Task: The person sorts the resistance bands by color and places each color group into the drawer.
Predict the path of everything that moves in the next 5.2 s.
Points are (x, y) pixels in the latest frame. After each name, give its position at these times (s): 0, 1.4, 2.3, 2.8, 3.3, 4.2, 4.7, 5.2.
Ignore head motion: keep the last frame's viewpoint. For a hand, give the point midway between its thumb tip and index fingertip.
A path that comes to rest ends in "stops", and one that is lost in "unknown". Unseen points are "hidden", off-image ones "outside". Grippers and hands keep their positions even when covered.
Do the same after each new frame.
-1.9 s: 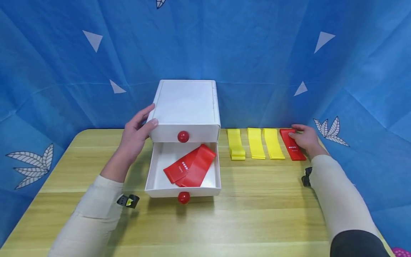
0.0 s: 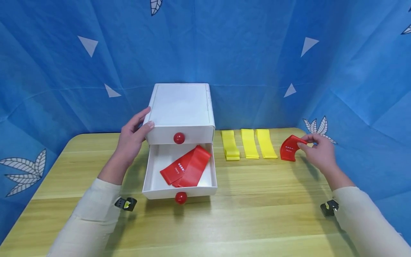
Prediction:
red resistance band: (290, 147) (288, 161) (263, 147) (243, 146) (204, 159) (168, 171) (173, 169) (183, 169)
right hand: (300, 141) (304, 155) (283, 142) (266, 137) (224, 148) (182, 161) (190, 156) (199, 156)

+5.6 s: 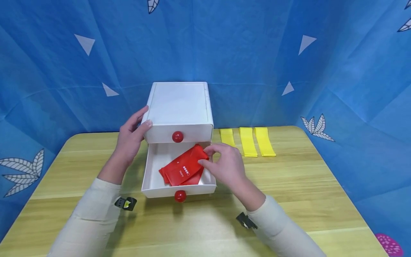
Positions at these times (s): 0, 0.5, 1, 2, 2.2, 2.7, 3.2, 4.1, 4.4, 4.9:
white drawer with red knob: (179, 174) (179, 174) (179, 174) (179, 174) (179, 174) (179, 174) (179, 174) (178, 165) (178, 162) (179, 157)
right hand: (203, 156) (223, 149) (223, 171) (185, 198) (184, 197) (182, 196) (182, 196) (182, 182) (182, 177) (182, 167)

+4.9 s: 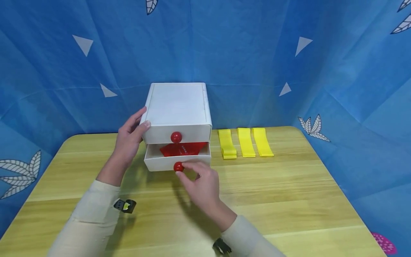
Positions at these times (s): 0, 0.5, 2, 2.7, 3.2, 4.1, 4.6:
right hand: (180, 167) (181, 160) (183, 155) (182, 165) (181, 164) (180, 167) (181, 174)

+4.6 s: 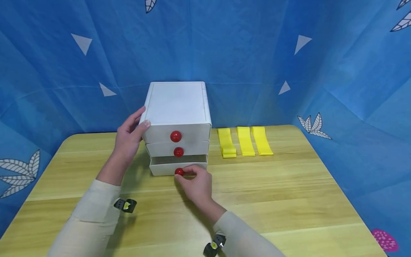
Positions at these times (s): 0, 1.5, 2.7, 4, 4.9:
white drawer with red knob: (179, 166) (179, 181) (179, 186) stops
right hand: (180, 173) (180, 204) (184, 214) (217, 181) (228, 121)

